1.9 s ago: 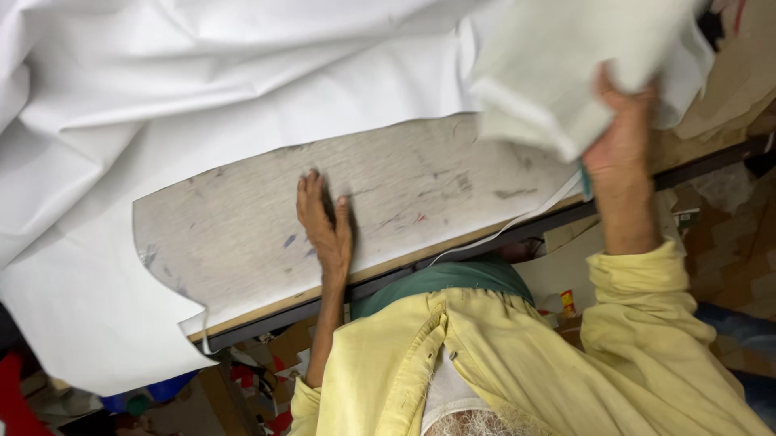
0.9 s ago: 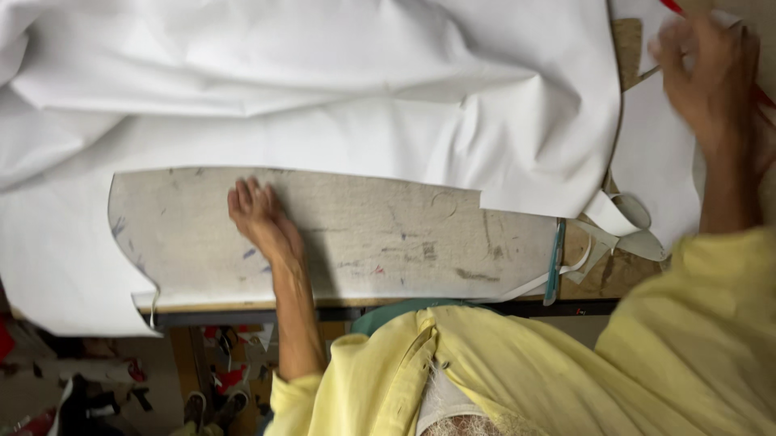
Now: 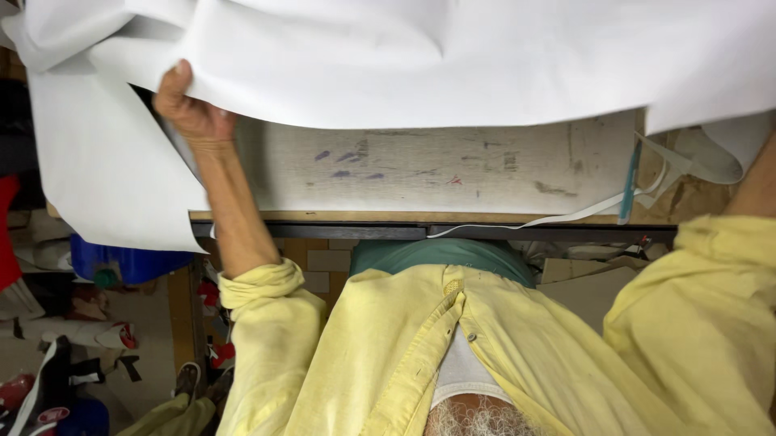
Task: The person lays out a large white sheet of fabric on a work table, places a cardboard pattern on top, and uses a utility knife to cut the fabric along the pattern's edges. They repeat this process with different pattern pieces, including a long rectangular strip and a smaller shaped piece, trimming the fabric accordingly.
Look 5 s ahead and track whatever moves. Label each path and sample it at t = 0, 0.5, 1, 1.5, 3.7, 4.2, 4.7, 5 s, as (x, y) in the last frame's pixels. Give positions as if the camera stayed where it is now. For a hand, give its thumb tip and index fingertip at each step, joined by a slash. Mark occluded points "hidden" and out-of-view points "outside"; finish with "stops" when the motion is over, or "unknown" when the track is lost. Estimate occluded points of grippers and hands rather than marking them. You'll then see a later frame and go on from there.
large white fabric sheet: (364, 61) (316, 46) (268, 32) (281, 86) outside stops
printed Cornetto card pattern: hidden hidden hidden hidden outside outside outside (590, 20)
dark-framed eyeglasses: hidden (644, 62) (644, 62) (644, 62) (644, 62) (624, 68) (611, 79) (605, 107)

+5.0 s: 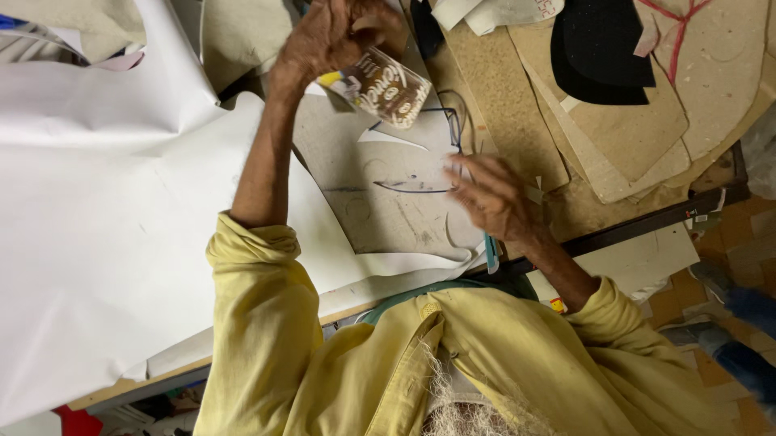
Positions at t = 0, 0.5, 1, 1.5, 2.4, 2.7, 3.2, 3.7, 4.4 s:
long brown cardboard pattern: (503, 103) (527, 146) (501, 271) (277, 366) (259, 291) (259, 296) (262, 295) (264, 289) (260, 287)
teal utility knife: (491, 252) (491, 252) (491, 252) (491, 252) (491, 252) (491, 252) (491, 252) (486, 213) hidden
printed Cornetto card pattern: (378, 87) (410, 121) hidden hidden hidden hidden hidden hidden hidden
dark-framed eyeglasses: (443, 148) (453, 121) stops
left hand: (381, 36)/(386, 18) (357, 229)/(358, 220) (442, 317)/(445, 286) (247, 344)/(246, 337) (242, 309)/(218, 290) (238, 311)/(218, 294) (242, 306)/(219, 291) (238, 316)/(217, 296) (242, 306)/(221, 289)
right hand: (451, 193)/(447, 169) (512, 171)/(564, 131) (532, 281)/(551, 245) (401, 297)/(416, 275) (388, 222)/(381, 216) (379, 240)/(375, 232) (375, 237)/(371, 229) (489, 198)/(497, 192) (553, 158)/(548, 156)

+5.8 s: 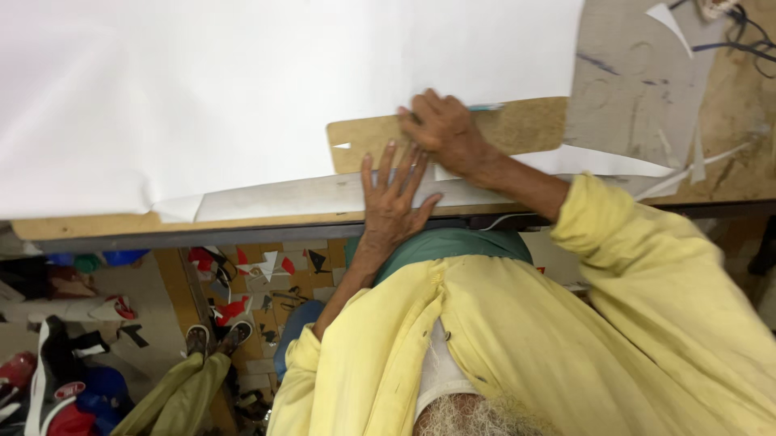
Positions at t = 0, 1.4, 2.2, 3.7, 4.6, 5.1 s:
long brown cardboard pattern: (467, 133) (467, 133) (467, 133) (467, 133) (461, 134) (313, 6)
teal utility knife: (473, 109) (638, 156) hidden (350, 168) (469, 170) (523, 114)
left hand: (440, 197)/(424, 156) (483, 122)/(495, 114) (460, 127)/(491, 109) (410, 122)/(432, 117) (396, 143)/(410, 134) (299, 80)/(278, 54)
right hand: (409, 121)/(407, 113) (639, 167)/(642, 159) (438, 171)/(415, 158) (339, 154)/(332, 134) (466, 184)/(465, 169) (505, 130)/(529, 117)

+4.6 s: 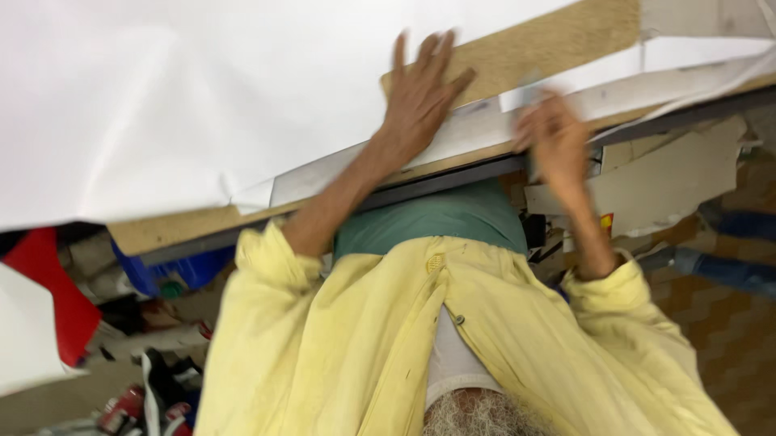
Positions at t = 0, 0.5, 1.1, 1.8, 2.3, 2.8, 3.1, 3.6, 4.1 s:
long brown cardboard pattern: (521, 51) outside outside stops
teal utility knife: (531, 97) (576, 26) (704, 13) outside outside stops
white rectangular fabric strip: hidden (459, 70) (595, 47) (660, 16) (660, 16) (660, 16) (660, 16) (660, 16) (579, 66)
white fabric strip with grey backing: hidden hidden hidden hidden outside outside (563, 33) (592, 105) (612, 20)
left hand: (450, 83)/(463, 70) (352, 28)/(330, 1) (556, 41)/(551, 24) unknown
right hand: (534, 108)/(529, 94) (561, 46)/(587, 23) (691, 21)/outside outside outside (606, 83)/(631, 2) (553, 86)/(600, 20) (675, 86)/(659, 82) unknown

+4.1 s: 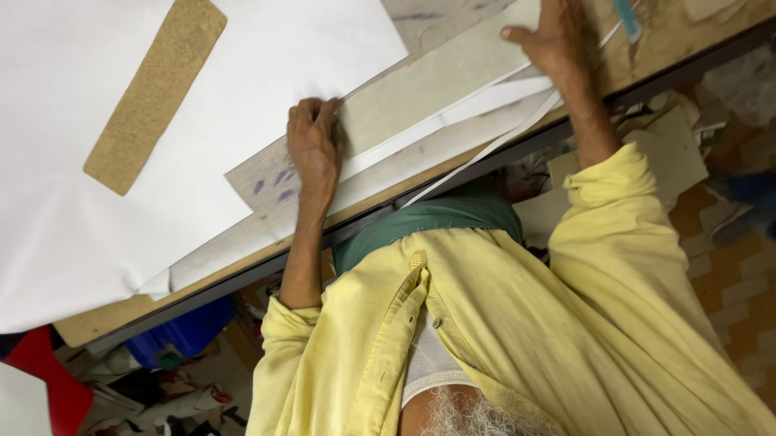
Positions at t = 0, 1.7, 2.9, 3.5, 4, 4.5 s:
stack of grey-backed fabric pieces: hidden hidden hidden (304, 204) outside hidden
left hand: (331, 117)/(334, 102) outside (426, 12)/outside (320, 230)/(300, 224) outside (37, 371)/(42, 377)

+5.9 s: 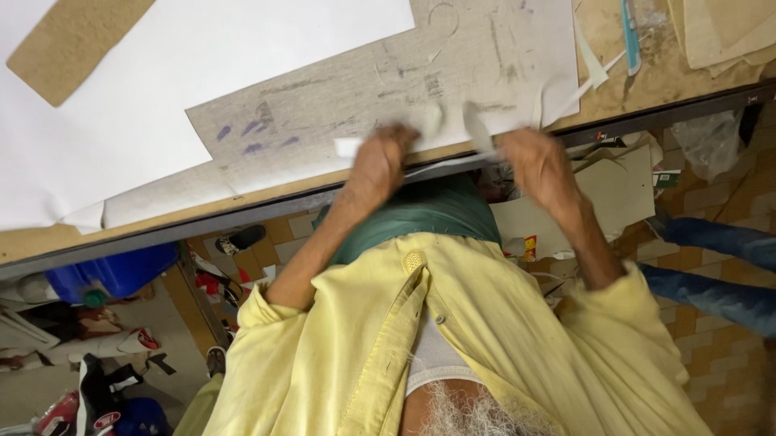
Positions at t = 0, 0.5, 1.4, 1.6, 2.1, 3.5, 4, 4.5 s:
large white fabric sheet: (145, 79) (145, 79) (145, 79) (145, 79) (145, 79) (70, 50) (14, 4) (14, 4)
long brown cardboard pattern: (79, 36) (79, 36) (199, 44) (219, 45) (533, 175) hidden hidden hidden
long thin white fabric trimming: (485, 157) (523, 134) hidden hidden hidden hidden hidden hidden
left hand: (395, 157)/(421, 139) (452, 9)/(458, 8) unknown
right hand: (512, 155)/(510, 159) (572, 96)/(588, 75) (540, 218)/(533, 211) (492, 237)/(486, 229) (468, 224)/(496, 215) outside unknown

